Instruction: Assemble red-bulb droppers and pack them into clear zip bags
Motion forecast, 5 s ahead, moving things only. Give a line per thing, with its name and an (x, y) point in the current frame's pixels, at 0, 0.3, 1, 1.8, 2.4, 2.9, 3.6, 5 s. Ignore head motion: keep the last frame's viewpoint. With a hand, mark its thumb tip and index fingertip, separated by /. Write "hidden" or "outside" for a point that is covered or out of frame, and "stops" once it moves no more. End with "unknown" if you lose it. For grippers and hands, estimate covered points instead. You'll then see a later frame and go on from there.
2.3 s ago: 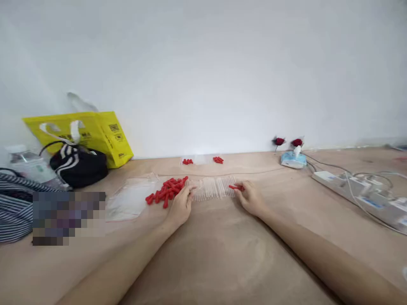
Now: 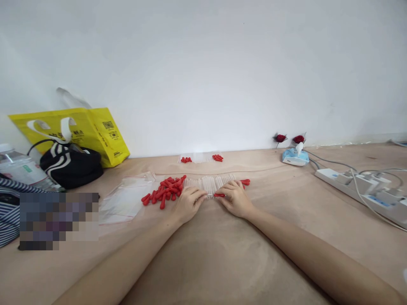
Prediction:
red rubber bulb: (219, 195) (218, 195) (219, 199) (219, 198) (222, 196) (222, 198) (222, 197) (218, 180)
right hand: (218, 198)/(215, 197) (216, 198)/(214, 197) (215, 202)/(216, 203) (214, 201)/(215, 202) (218, 197)/(218, 196) (218, 200)/(218, 200) (217, 200)/(218, 198) (213, 189)/(211, 196)

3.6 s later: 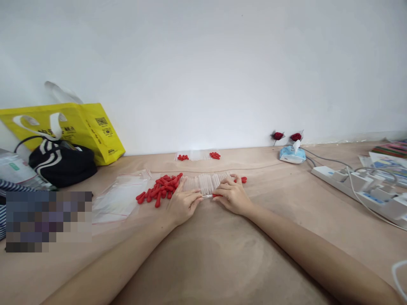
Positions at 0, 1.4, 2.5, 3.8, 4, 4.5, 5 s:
red rubber bulb: (216, 196) (212, 179) (242, 173) stops
clear glass dropper tube: (205, 197) (208, 192) (250, 179) hidden hidden (251, 184) (251, 184)
red rubber bulb: (244, 180) (244, 180) (244, 180) (247, 178) (240, 170) (215, 196) (213, 198)
clear glass dropper tube: hidden hidden hidden hidden (200, 178) (203, 197) (203, 199)
left hand: (202, 198)/(204, 200) (207, 199)/(211, 198) (200, 198)/(201, 193) (201, 181)/(197, 182) (200, 179)/(199, 183) (199, 199)/(201, 200) (200, 200)/(204, 200)
right hand: (213, 199)/(213, 197) (208, 187)/(207, 194) (241, 177)/(243, 177) (246, 169)/(246, 168) (240, 172)/(237, 170) (217, 198)/(213, 197) (214, 200)/(206, 196)

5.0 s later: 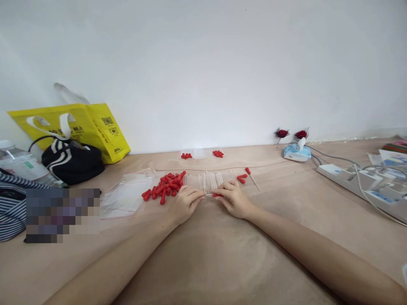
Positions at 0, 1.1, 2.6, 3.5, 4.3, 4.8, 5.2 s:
red rubber bulb: (217, 195) (218, 199) (222, 195) (248, 165) (246, 171) stops
clear glass dropper tube: (207, 196) (210, 200) (210, 198) (252, 178) hidden hidden hidden
left hand: (204, 197)/(207, 197) (208, 200)/(212, 201) (206, 199)/(208, 203) (203, 195)/(205, 194) (206, 181)/(203, 181) (204, 179)/(201, 179) (202, 179)/(195, 177)
right hand: (217, 197)/(210, 194) (214, 202)/(213, 202) (215, 202)/(214, 197) (246, 170)/(248, 171) (238, 179)/(244, 180) (239, 177)/(243, 180) (231, 178)/(235, 181)

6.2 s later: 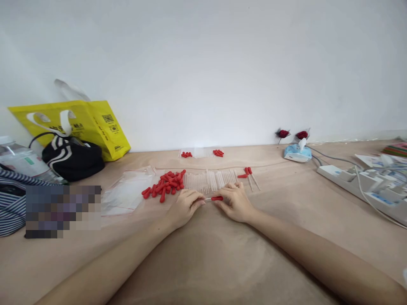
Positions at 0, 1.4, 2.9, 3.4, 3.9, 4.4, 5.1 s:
red rubber bulb: (217, 198) (217, 203) (219, 202) (222, 190) (252, 167) (247, 171) hidden
clear glass dropper tube: (206, 200) (207, 204) (208, 201) (208, 195) (251, 180) hidden hidden
left hand: (204, 201)/(205, 201) (208, 204)/(209, 207) (204, 202)/(205, 206) (204, 198)/(203, 207) (204, 201)/(206, 196) (200, 197)/(201, 198) (213, 177)/(206, 178)
right hand: (217, 202)/(213, 200) (211, 206)/(211, 207) (216, 204)/(217, 205) (214, 195)/(216, 190) (247, 168)/(247, 164) (241, 175)/(243, 172) (243, 170)/(244, 170)

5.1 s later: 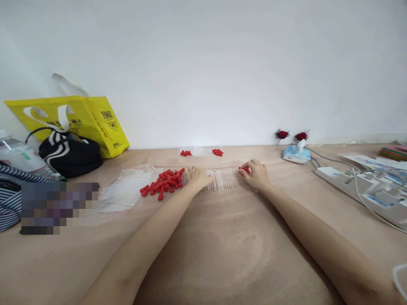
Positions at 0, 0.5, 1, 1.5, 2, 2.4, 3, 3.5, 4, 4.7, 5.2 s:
red rubber bulb: (244, 169) (240, 170) (220, 199) (218, 199) (217, 202) (218, 203) (220, 199) (218, 201) (221, 197) (248, 164) (245, 168)
clear glass dropper tube: hidden (206, 170) (207, 200) (207, 199) (207, 203) (207, 203) (209, 200) (208, 202) (208, 199) (248, 179) (250, 181)
left hand: (211, 176)/(204, 177) (204, 176)/(203, 179) (199, 200)/(204, 200) (199, 201)/(205, 200) (200, 203)/(206, 204) (201, 204)/(207, 206) (204, 201)/(206, 200) (204, 203)/(205, 208) (204, 201)/(205, 206) (197, 196)/(198, 194) (194, 194)/(194, 196)
right hand: (242, 170)/(243, 170) (236, 172)/(236, 171) (218, 202)/(214, 201) (215, 203)/(212, 203) (214, 206)/(213, 207) (213, 206)/(212, 206) (215, 206)/(214, 199) (216, 203)/(211, 202) (214, 201)/(216, 199) (244, 167)/(244, 167) (243, 170)/(247, 170)

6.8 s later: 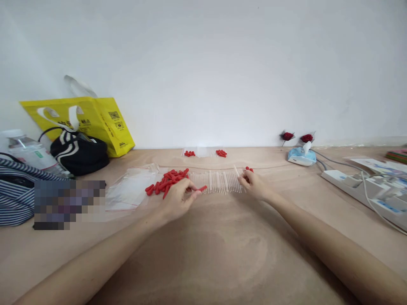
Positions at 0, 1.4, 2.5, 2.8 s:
red rubber bulb: (202, 189) (202, 202) (202, 209) (204, 212)
clear glass dropper tube: (238, 174) (216, 202) (214, 209) (216, 211)
left hand: (197, 190)/(196, 192) (205, 203)/(209, 203) (207, 210)/(209, 214) (209, 214)/(211, 217)
right hand: (240, 179)/(243, 185) (222, 207)/(222, 209) (221, 210)/(217, 215) (218, 212)/(217, 218)

